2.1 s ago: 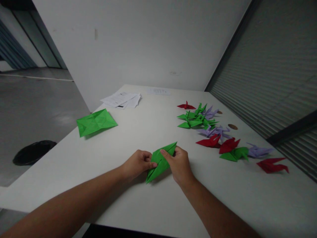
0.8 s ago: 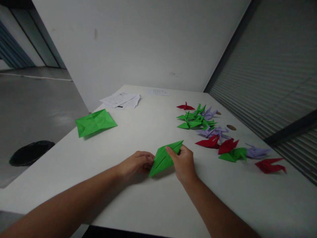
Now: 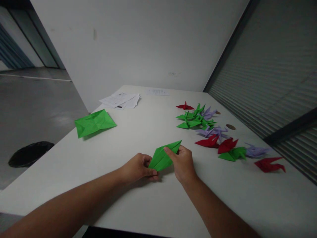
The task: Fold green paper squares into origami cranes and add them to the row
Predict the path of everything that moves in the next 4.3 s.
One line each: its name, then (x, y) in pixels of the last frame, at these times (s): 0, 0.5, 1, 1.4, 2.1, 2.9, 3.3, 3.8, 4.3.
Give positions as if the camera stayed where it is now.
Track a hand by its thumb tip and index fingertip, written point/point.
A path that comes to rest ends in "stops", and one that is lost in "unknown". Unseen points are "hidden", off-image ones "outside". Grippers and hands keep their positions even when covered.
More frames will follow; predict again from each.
partly folded green paper crane: (162, 157) (165, 158) (166, 157) (163, 149) (163, 151) (164, 151) (163, 158) (161, 156) (156, 155)
left hand: (161, 174)/(157, 172) (161, 174)/(155, 173) (160, 173)/(155, 174) (146, 155)/(152, 150) (152, 162)/(154, 150) (153, 161)/(156, 153) (154, 163)/(156, 160) (151, 157)/(151, 153) (148, 153)/(150, 147)
right hand: (164, 147)/(167, 149) (172, 142)/(174, 144) (175, 140)/(175, 144) (179, 140)/(174, 142) (168, 147)/(166, 143) (170, 145)/(168, 146) (166, 148)/(165, 151) (165, 151)/(163, 151) (158, 165)/(152, 160)

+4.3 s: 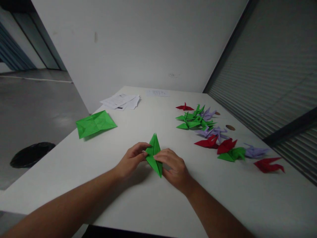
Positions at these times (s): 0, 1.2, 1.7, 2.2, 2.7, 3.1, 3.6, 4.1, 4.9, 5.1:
partly folded green paper crane: (155, 155) (157, 158) (160, 167) (161, 164) (156, 158) (151, 150) (150, 159) (151, 161) (149, 159) (149, 159)
left hand: (148, 153)/(150, 148) (153, 160)/(147, 151) (152, 169)/(152, 160) (153, 167)/(153, 161) (150, 152)/(147, 152) (147, 150)/(142, 140) (150, 154)/(147, 146) (151, 154)/(149, 148) (149, 152)/(146, 148) (149, 153)/(146, 149)
right hand: (157, 165)/(151, 160) (159, 152)/(160, 151) (160, 150)/(160, 153) (163, 146)/(165, 153) (166, 146)/(170, 147) (159, 152)/(165, 153) (152, 157)/(155, 156) (153, 155)/(155, 158) (156, 152)/(154, 154) (156, 153)/(155, 154)

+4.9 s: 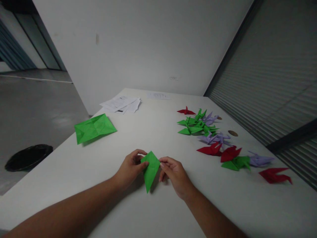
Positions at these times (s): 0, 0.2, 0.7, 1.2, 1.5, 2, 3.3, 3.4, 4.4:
partly folded green paper crane: (151, 169) (151, 170) (151, 173) (152, 178) (151, 179) (153, 173) (156, 177) (156, 177) (158, 173)
left hand: (151, 162)/(148, 157) (151, 163)/(148, 158) (152, 167)/(151, 161) (154, 169)/(153, 163) (153, 172)/(153, 160) (152, 168)/(150, 158) (155, 169)/(150, 169) (156, 172)/(153, 172) (158, 174)/(152, 170)
right hand: (159, 163)/(156, 164) (159, 163)/(157, 164) (154, 172)/(155, 168) (155, 172)/(158, 168) (154, 173)/(156, 169) (158, 168)/(159, 165) (153, 170)/(159, 168) (154, 170)/(159, 168) (161, 162)/(166, 163)

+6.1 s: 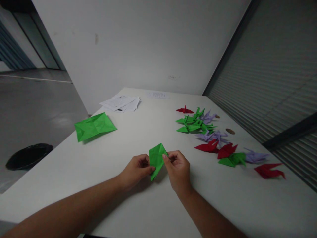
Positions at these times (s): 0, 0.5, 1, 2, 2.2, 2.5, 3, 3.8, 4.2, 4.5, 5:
partly folded green paper crane: (157, 159) (157, 159) (160, 157) (155, 157) (158, 158) (158, 155) (163, 154) (163, 161) (162, 155) (162, 155) (157, 158)
left hand: (157, 169)/(152, 167) (155, 164)/(149, 163) (157, 171)/(151, 161) (145, 170)/(146, 164) (148, 172)/(147, 164) (148, 169)/(146, 158) (147, 161)/(146, 159) (145, 160)/(140, 154) (144, 156)/(144, 156) (149, 159)/(145, 158) (152, 167)/(147, 157)
right hand: (164, 154)/(168, 159) (157, 157)/(166, 153) (160, 155)/(170, 146) (155, 162)/(160, 148) (156, 160)/(163, 153) (157, 160)/(164, 155) (157, 163)/(164, 155) (157, 165)/(159, 158) (158, 161)/(161, 153) (161, 156)/(163, 153) (158, 159)/(160, 159)

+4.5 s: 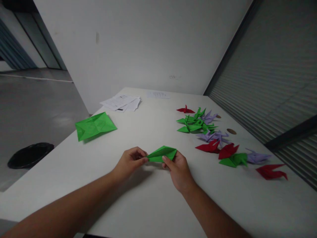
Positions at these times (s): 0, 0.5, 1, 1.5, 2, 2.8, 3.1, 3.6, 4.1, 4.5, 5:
partly folded green paper crane: (162, 155) (158, 158) (150, 166) (148, 167) (148, 167) (151, 173) (152, 174) (151, 173) (152, 169) (152, 167) (154, 167)
left hand: (149, 159)/(146, 158) (153, 167)/(148, 157) (151, 162)/(147, 152) (151, 160)/(147, 153) (151, 160)/(146, 153) (154, 166)/(149, 158) (156, 172)/(152, 159) (156, 173)/(150, 153) (156, 178)/(153, 153) (156, 176)/(152, 153) (156, 168)/(153, 153)
right hand: (161, 156)/(163, 153) (158, 159)/(161, 158) (158, 160)/(156, 160) (157, 163)/(153, 162) (156, 164)/(152, 162) (152, 164)/(155, 170) (152, 163)/(159, 171) (153, 163)/(159, 169) (156, 158)/(161, 167) stops

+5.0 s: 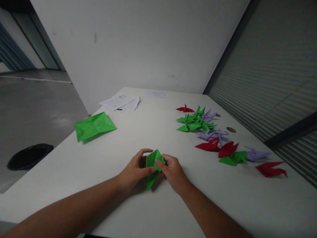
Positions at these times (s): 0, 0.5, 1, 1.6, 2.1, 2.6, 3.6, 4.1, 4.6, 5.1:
partly folded green paper crane: (154, 167) (157, 172) (155, 180) (157, 168) (151, 156) (150, 158) (151, 158) (152, 157) (154, 158) (153, 161)
left hand: (155, 168)/(153, 152) (151, 164)/(153, 163) (155, 168)/(151, 163) (152, 170)/(152, 152) (148, 161)/(148, 154) (150, 164)/(150, 157) (151, 163)/(146, 156) (151, 160)/(146, 154) (151, 161)/(150, 159) (152, 163)/(147, 155)
right hand: (155, 159)/(159, 166) (155, 162)/(161, 167) (152, 173)/(154, 170) (158, 158)/(165, 151) (159, 157)/(161, 157) (158, 159)/(159, 161) (157, 158)/(160, 163) (157, 160)/(161, 156) (160, 162)/(158, 162) (160, 162)/(157, 163)

